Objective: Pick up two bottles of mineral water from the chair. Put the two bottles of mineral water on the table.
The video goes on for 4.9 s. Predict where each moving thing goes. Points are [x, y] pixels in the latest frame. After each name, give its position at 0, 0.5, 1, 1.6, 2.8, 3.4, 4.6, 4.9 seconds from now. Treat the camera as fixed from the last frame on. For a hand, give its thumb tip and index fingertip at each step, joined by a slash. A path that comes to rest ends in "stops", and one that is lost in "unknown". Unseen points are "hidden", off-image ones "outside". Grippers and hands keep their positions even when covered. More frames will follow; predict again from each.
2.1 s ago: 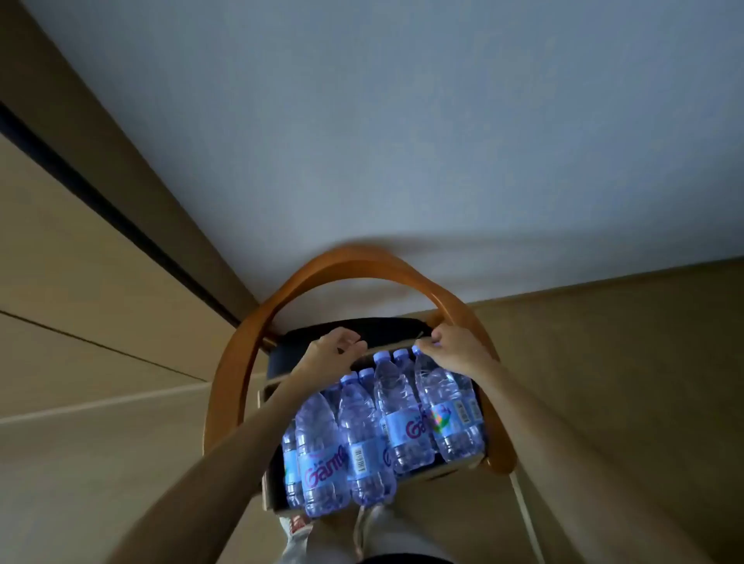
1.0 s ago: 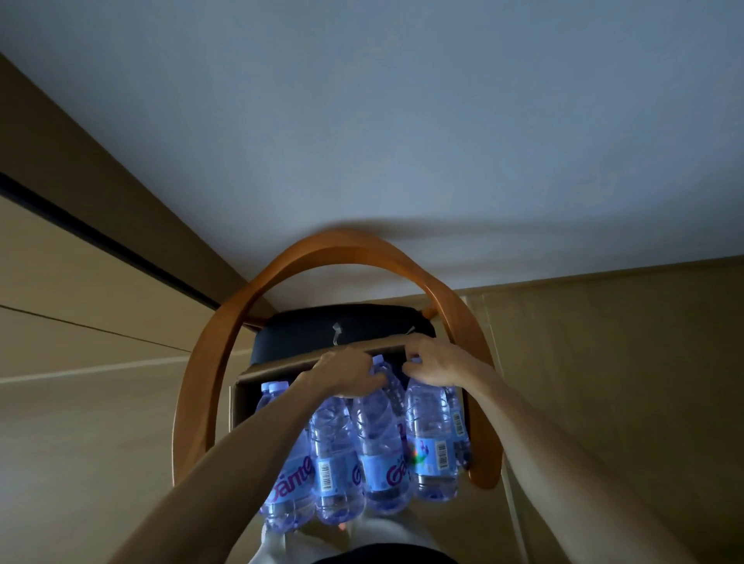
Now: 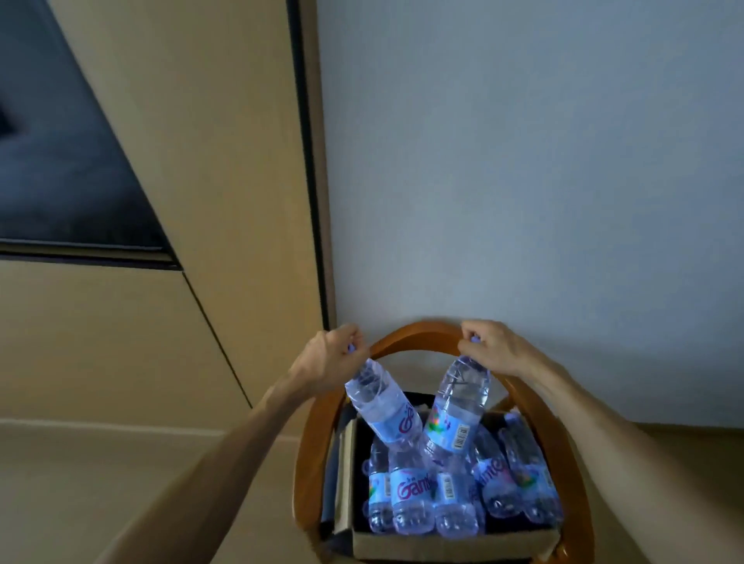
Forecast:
clear water bottle with blue label: [382, 402] outside outside hidden hidden hidden hidden hidden
clear water bottle with blue label and rainbow patch: [457, 406] [140, 355] outside outside outside outside hidden hidden
left hand: [357, 345]/[352, 352] outside outside unknown
right hand: [462, 348]/[473, 351] [173, 260]/[195, 257] outside outside unknown

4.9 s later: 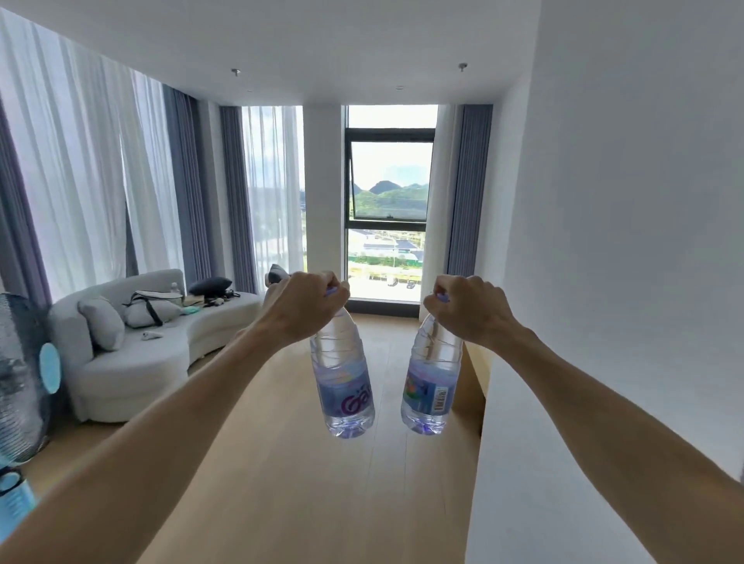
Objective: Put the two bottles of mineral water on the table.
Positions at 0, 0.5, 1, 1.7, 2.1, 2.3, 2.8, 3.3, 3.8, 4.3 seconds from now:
clear water bottle with blue label: [342, 372] [360, 289] [377, 265] [401, 250] [426, 244] [441, 247] [475, 259] [507, 274] [517, 289] [521, 293]
clear water bottle with blue label and rainbow patch: [432, 371] [409, 296] [413, 270] [426, 259] [447, 252] [462, 256] [492, 268] [513, 280] [523, 293] [525, 297]
left hand: [344, 282]/[333, 301] [365, 241]/[359, 251] [379, 234]/[374, 241] [405, 230]/[401, 235] [431, 227]/[427, 232] [447, 232]/[444, 237] [485, 249]/[482, 253] [519, 269]/[517, 272] [529, 286]/[530, 289] [531, 292]/[533, 293]
right hand: [427, 293]/[437, 303] [411, 255]/[416, 258] [411, 243]/[415, 245] [426, 239]/[430, 241] [449, 236]/[453, 238] [465, 240]/[468, 242] [497, 256]/[501, 259] [522, 273]/[524, 276] [531, 289]/[533, 291] [530, 295]/[534, 296]

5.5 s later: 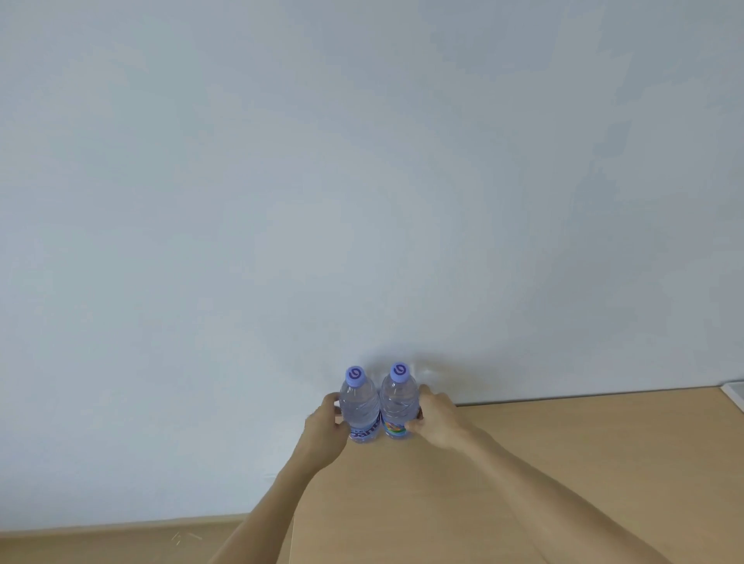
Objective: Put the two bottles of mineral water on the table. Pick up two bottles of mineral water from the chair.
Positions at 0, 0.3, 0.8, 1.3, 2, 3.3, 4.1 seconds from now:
left hand: [345, 421]/[344, 398] [349, 345]/[356, 330] [599, 228]/[628, 203] unknown
right hand: [406, 423]/[417, 404] [417, 361]/[426, 337] [646, 329]/[646, 294] unknown

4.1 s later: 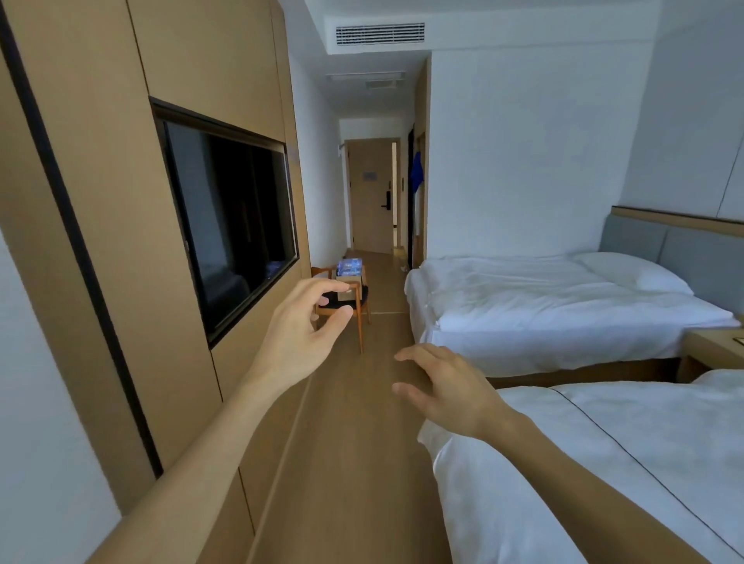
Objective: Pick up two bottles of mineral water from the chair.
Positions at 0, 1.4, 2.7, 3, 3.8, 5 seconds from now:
clear water bottle with blue label: hidden hidden hidden hidden [356, 244] [353, 278]
clear water bottle with blue label and barcode: hidden hidden hidden hidden [357, 241] [352, 266]
left hand: [348, 308]/[352, 287] [356, 229]/[357, 223] [363, 215]/[363, 213] [364, 219]/[364, 216] [345, 232]/[344, 230] [338, 267]/[340, 270]
right hand: [396, 383]/[396, 353] [371, 248]/[373, 242] [373, 226]/[374, 224] [374, 228]/[374, 226] [354, 234]/[352, 234] [339, 262]/[343, 264]

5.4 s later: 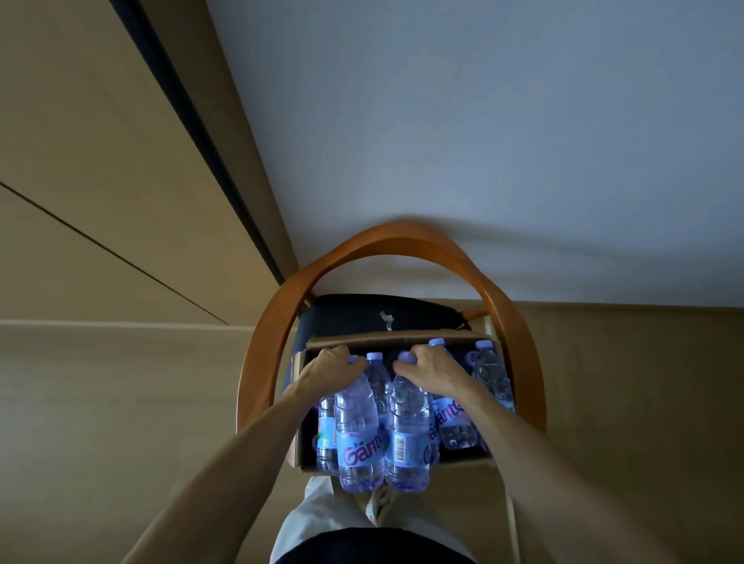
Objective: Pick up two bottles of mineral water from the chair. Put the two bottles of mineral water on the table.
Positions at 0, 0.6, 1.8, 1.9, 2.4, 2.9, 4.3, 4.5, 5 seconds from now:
clear water bottle with blue label: [358, 430] [353, 468] hidden hidden hidden hidden hidden hidden hidden
clear water bottle with blue label and barcode: [408, 428] [408, 449] hidden hidden hidden hidden hidden hidden hidden
left hand: [360, 358]/[344, 363] [355, 407]/[344, 418] unknown
right hand: [397, 364]/[411, 376] [396, 384]/[417, 385] unknown

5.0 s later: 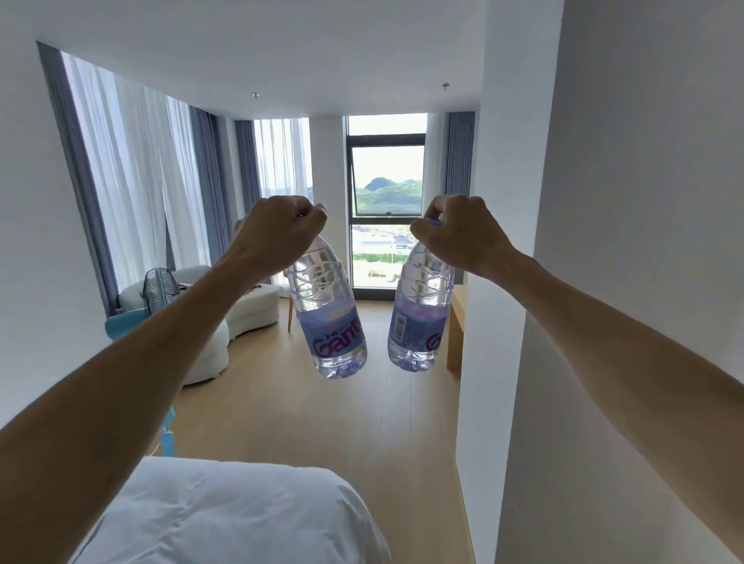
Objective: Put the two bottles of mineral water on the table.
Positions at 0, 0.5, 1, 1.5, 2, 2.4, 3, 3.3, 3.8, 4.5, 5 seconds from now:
clear water bottle with blue label: [327, 305] [345, 266] [358, 245] [364, 231] [377, 233] [389, 231] [418, 230] [442, 233] [475, 244] [499, 263] [503, 272]
clear water bottle with blue label and barcode: [420, 303] [393, 266] [391, 251] [391, 238] [401, 239] [410, 236] [436, 237] [457, 239] [487, 247] [503, 264] [505, 273]
left hand: [324, 204]/[308, 238] [343, 210]/[336, 228] [355, 206]/[348, 218] [364, 203]/[360, 212] [377, 210]/[373, 218] [389, 211]/[386, 218] [422, 215]/[418, 219] [446, 218]/[441, 222] [482, 232]/[476, 233] [509, 256]/[507, 258] [512, 267]/[512, 269]
right hand: [415, 221]/[425, 230] [389, 219]/[396, 225] [386, 218]/[391, 222] [389, 214]/[393, 218] [400, 219]/[403, 222] [410, 219]/[412, 222] [439, 223]/[441, 225] [462, 226]/[463, 229] [494, 236]/[495, 238] [512, 258]/[512, 258] [513, 270]/[513, 270]

